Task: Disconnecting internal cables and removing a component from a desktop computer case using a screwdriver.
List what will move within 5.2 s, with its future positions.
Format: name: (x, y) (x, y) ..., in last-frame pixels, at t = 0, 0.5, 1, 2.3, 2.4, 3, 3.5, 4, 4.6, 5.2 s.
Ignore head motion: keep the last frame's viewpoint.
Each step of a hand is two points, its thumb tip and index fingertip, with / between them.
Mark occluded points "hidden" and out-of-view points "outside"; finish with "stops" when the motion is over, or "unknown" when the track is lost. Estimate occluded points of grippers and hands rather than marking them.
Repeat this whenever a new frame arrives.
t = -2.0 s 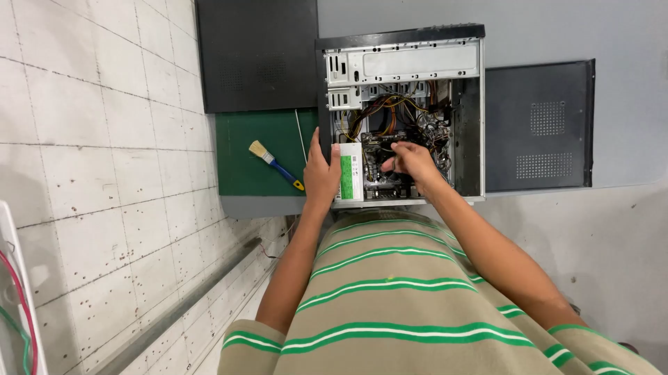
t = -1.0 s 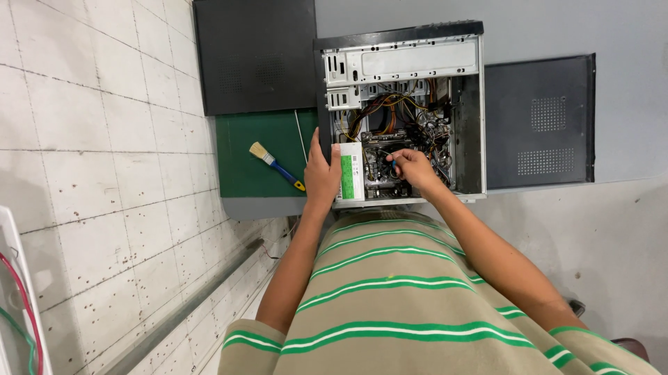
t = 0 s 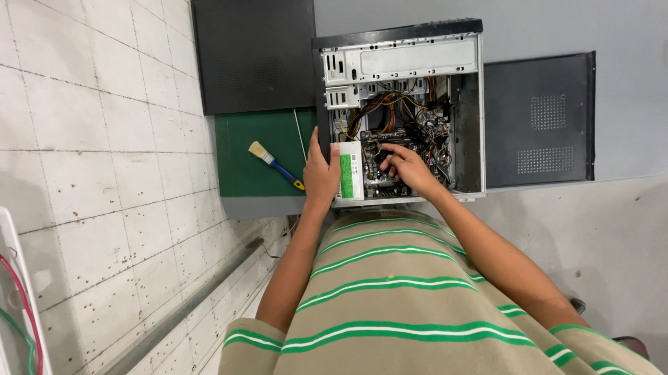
right hand: (390, 157)/(381, 148) (381, 166)/(380, 152) (372, 180)/(373, 173) (366, 182)/(374, 168) stops

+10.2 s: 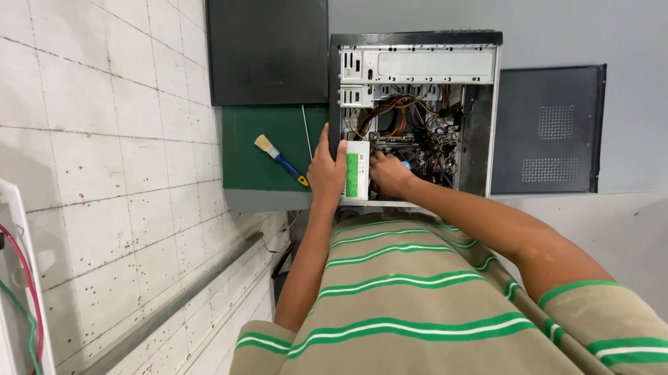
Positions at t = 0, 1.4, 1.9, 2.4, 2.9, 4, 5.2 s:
yellow and black power cable: (362, 136) (362, 136) (375, 151) (376, 146) (380, 147) (374, 152) (408, 130)
left hand: (344, 141)/(328, 125) (345, 142)/(329, 125) (372, 150)/(378, 138) stops
right hand: (374, 183)/(377, 175) (377, 184)/(381, 174) (380, 184)/(379, 185) (374, 171)/(379, 176) (375, 171)/(380, 177) (372, 170)/(376, 168) (435, 144)/(434, 134)

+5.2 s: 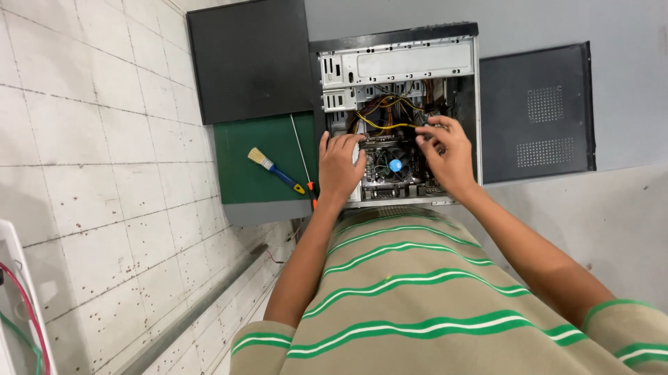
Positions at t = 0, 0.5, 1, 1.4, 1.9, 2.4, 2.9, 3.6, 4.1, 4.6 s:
yellow and black power cable: (390, 127) (371, 161) (326, 153) stops
left hand: (361, 150)/(363, 137) (373, 152)/(368, 135) (339, 138)/(347, 131) (342, 138)/(346, 131) (349, 141)/(347, 132) (351, 142)/(348, 132) (355, 143)/(349, 134) (357, 146)/(349, 135) stops
right hand: (422, 137)/(419, 128) (389, 167)/(372, 142) (376, 162)/(405, 174) (378, 145)/(378, 152) (374, 155)/(378, 157) (373, 165)/(375, 157) (367, 154)/(368, 158) (368, 153)/(366, 159) (367, 153)/(367, 159) (364, 158)/(364, 165)

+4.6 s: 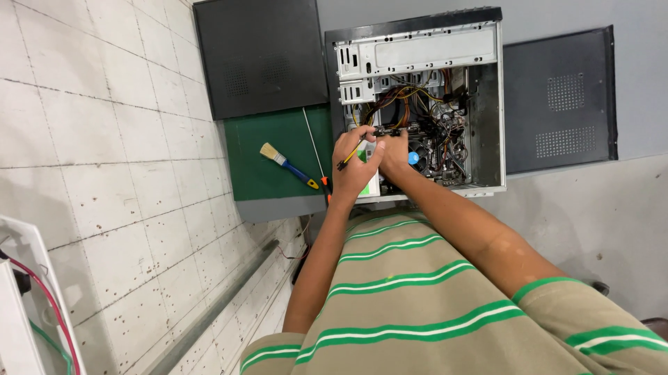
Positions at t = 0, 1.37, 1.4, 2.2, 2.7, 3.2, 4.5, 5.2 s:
right hand: (379, 152)/(379, 159) (388, 153)/(389, 156) (387, 153)/(388, 156) (391, 145)/(395, 152) (386, 145)/(390, 151) (388, 149)/(392, 153) (387, 148)/(389, 144) (395, 158)/(394, 149)

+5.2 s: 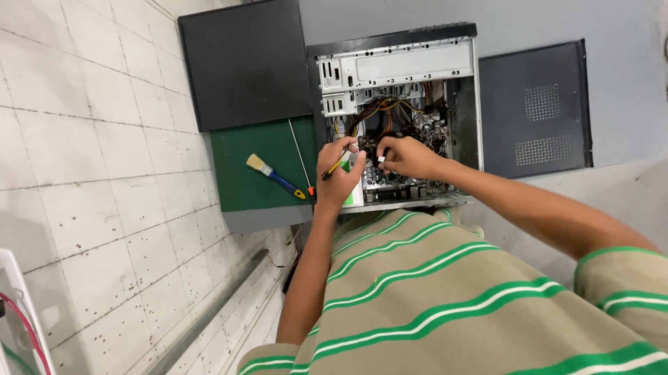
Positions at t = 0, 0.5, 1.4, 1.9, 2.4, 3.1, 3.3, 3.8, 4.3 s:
yellow and black power cable: (336, 164) (382, 171) (339, 161) stops
thin fan cable with white connector: (378, 158) (387, 144) (360, 157) stops
left hand: (362, 153)/(356, 141) (404, 182)/(389, 156) (348, 147)/(348, 146) (348, 147)/(348, 147) (349, 146)/(349, 145) (349, 147)/(348, 145) (350, 147)/(350, 146) stops
right hand: (381, 167)/(379, 158) (394, 125)/(387, 130) (425, 156)/(414, 147) (417, 152)/(409, 151) (422, 155)/(412, 152) (422, 153)/(414, 151) (422, 153)/(415, 152) (421, 162)/(415, 153) (414, 182)/(426, 178)

